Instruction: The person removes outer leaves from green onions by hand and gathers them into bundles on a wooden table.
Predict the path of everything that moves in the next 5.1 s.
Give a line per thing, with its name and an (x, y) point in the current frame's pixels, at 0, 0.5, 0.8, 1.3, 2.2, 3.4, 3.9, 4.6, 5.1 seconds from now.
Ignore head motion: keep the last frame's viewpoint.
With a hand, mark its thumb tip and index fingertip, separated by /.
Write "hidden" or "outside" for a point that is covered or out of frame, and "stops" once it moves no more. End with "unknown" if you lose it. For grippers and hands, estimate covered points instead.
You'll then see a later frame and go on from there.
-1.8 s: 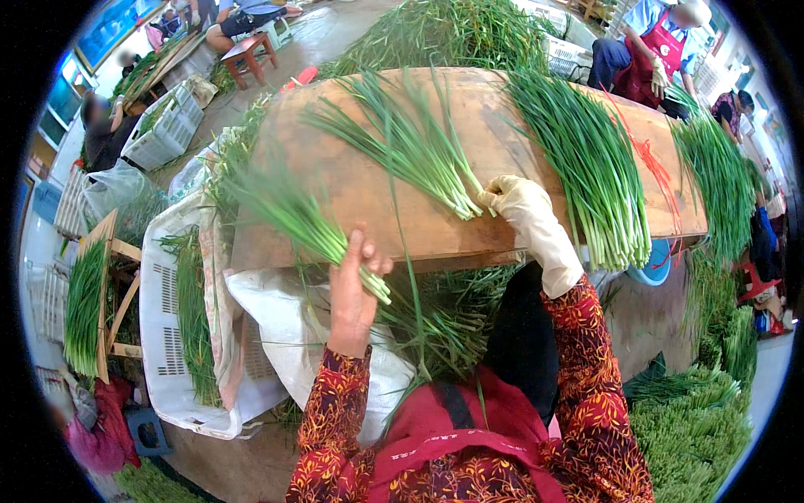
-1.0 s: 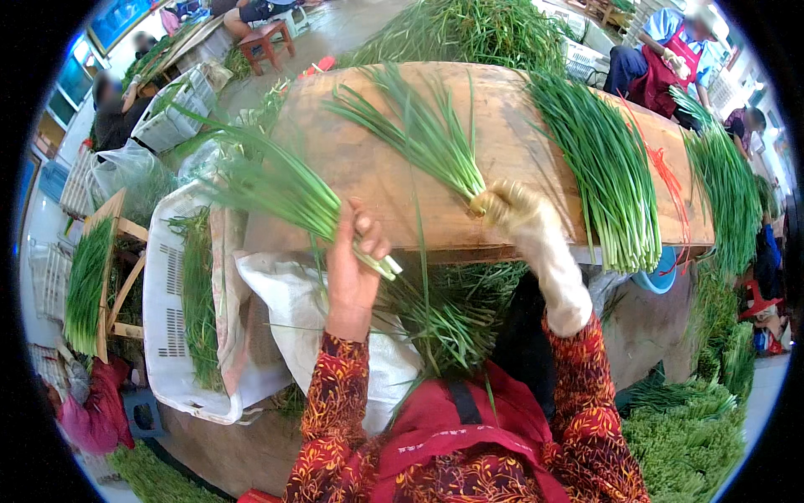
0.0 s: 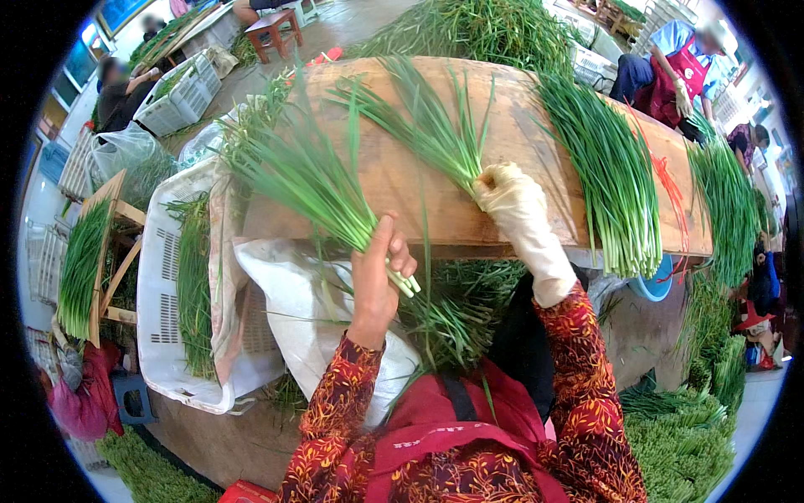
bunch of green onions: (329, 201) (355, 193) (356, 198) (379, 184) (347, 192) (351, 184) (322, 208) (331, 213) (333, 221)
loose handful of green onions: (436, 136) (436, 136) (436, 136) (436, 136) (436, 136) (436, 136) (436, 136) (455, 145) (474, 138)
single green onion: hidden (415, 176) (400, 165) (428, 193) (393, 197) (386, 206) hidden hidden hidden
left hand: (386, 220)/(397, 217) (419, 220)/(412, 218) (410, 214)/(415, 212) (438, 230)/(438, 234) (397, 215)/(410, 208) (405, 221)/(409, 220) (370, 212)/(382, 211) (384, 226)/(391, 229) (381, 232)/(389, 232)
right hand: (475, 185)/(485, 179) (440, 237)/(442, 232) (444, 238)/(444, 236) (440, 217)/(445, 206) (435, 239)/(428, 240) (443, 251)/(437, 258) (494, 193)/(499, 193) (517, 184)/(505, 191) (530, 181)/(536, 170)

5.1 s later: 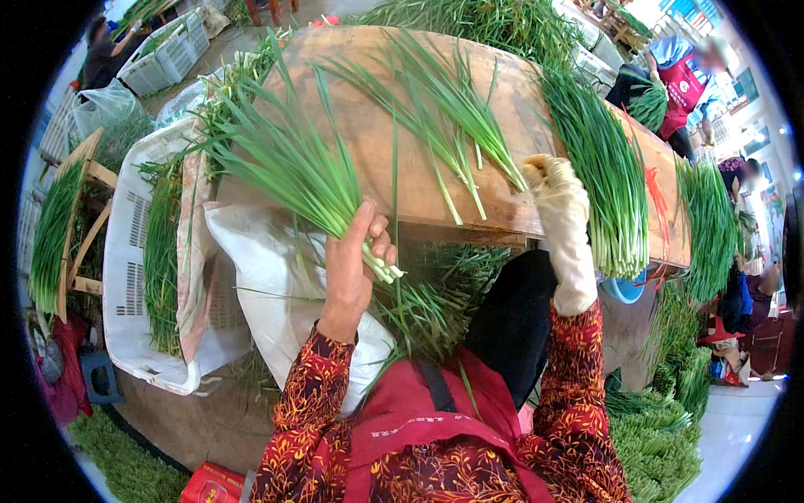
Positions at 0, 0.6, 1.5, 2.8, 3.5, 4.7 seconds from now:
bunch of green onions: (317, 189) (271, 197) (366, 190) (317, 148) (340, 169) (325, 171)
single green onion: (440, 145) (440, 145) (440, 145) (380, 157) (379, 160) hidden
left hand: (369, 205)/(376, 206) (343, 203)/(354, 188) (421, 217)/(428, 211) (396, 168)/(386, 169) (399, 206)/(403, 191) (396, 206)/(391, 194)
right hand: (526, 169)/(533, 159) (469, 229)/(479, 219) (441, 257)/(440, 257) (474, 255)/(476, 243) (427, 214)/(412, 231) (536, 156)/(523, 159)

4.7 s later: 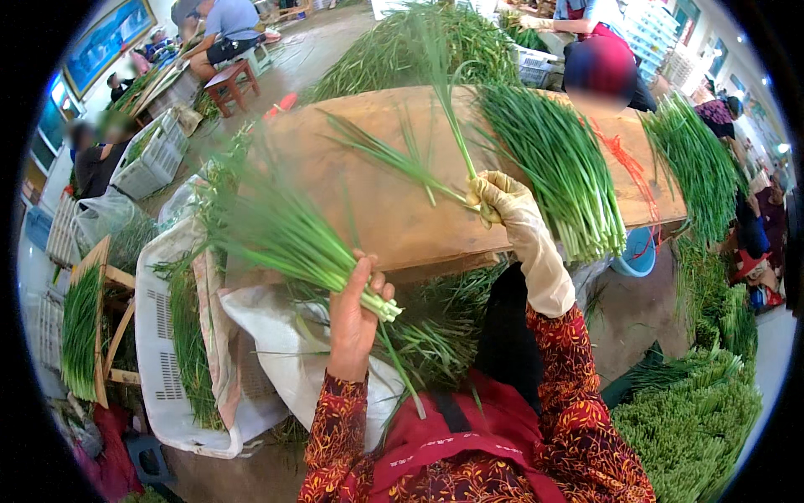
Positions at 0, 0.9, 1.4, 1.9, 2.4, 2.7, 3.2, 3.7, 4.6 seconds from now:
bunch of green onions: (301, 249) (327, 223) (282, 239) (301, 244) (348, 239) (331, 236) (332, 237) (310, 233) (294, 255)
single green onion: (452, 126) (374, 187) (307, 229) hidden hidden hidden hidden hidden hidden
single green onion: (408, 170) (408, 170) (408, 170) (409, 162) (379, 215) (367, 230) (347, 231) (336, 236) hidden
thin green onion: (415, 153) (415, 153) (415, 153) (415, 153) (415, 153) (415, 153) (415, 153) (415, 153) (417, 196)
left hand: (365, 262)/(361, 253) (400, 241)/(395, 236) (322, 246)/(328, 238) (341, 256)/(351, 242) (409, 253)/(410, 240) (403, 256)/(390, 242) (393, 250)/(389, 251) (359, 241)/(362, 238) (351, 261)/(352, 252)
right hand: (477, 179)/(470, 185) (417, 252)/(413, 245) (414, 311)/(410, 307) (477, 205)/(482, 197) (446, 268)/(429, 277) (426, 274)/(422, 273) (421, 274)/(418, 260) (445, 361)/(442, 359) (457, 233)/(458, 232)

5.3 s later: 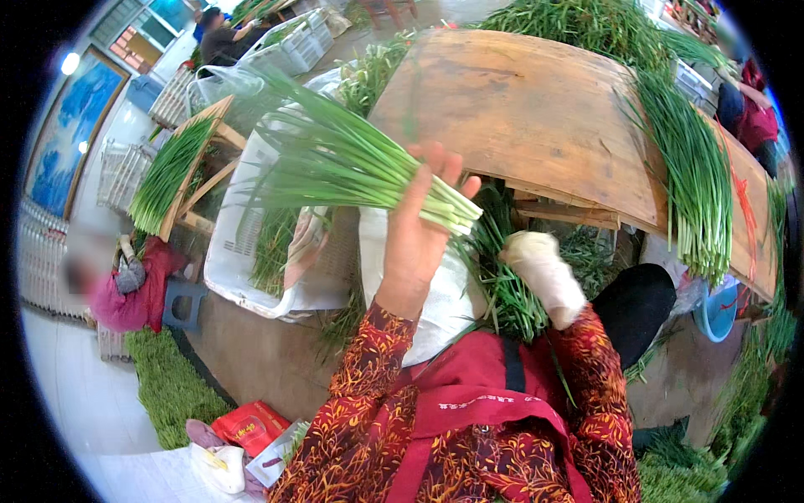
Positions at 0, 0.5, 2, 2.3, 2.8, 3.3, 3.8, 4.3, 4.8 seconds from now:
bunch of green onions: (358, 170) (448, 221) (420, 228) (442, 238) (440, 233) (438, 235) (424, 236) (477, 250) (582, 227)
green onion leaf: hidden hidden hidden (548, 199) (613, 290) (646, 317) hidden hidden hidden
left hand: (424, 171)/(419, 149) (526, 244)/(512, 208) (513, 247)/(533, 239) (530, 245)/(541, 254) (504, 244)/(531, 251) (502, 240)/(520, 244) (493, 255)/(512, 241) (552, 295)/(555, 271) (623, 350)/(621, 346)
right hand: (504, 255)/(515, 249) (568, 217)/(539, 201) (451, 244)/(447, 222) (534, 210)/(530, 200) (568, 264)/(565, 256) (684, 310)/(683, 299) (533, 223)/(517, 195) (542, 329)/(552, 296) (602, 363)/(591, 350)

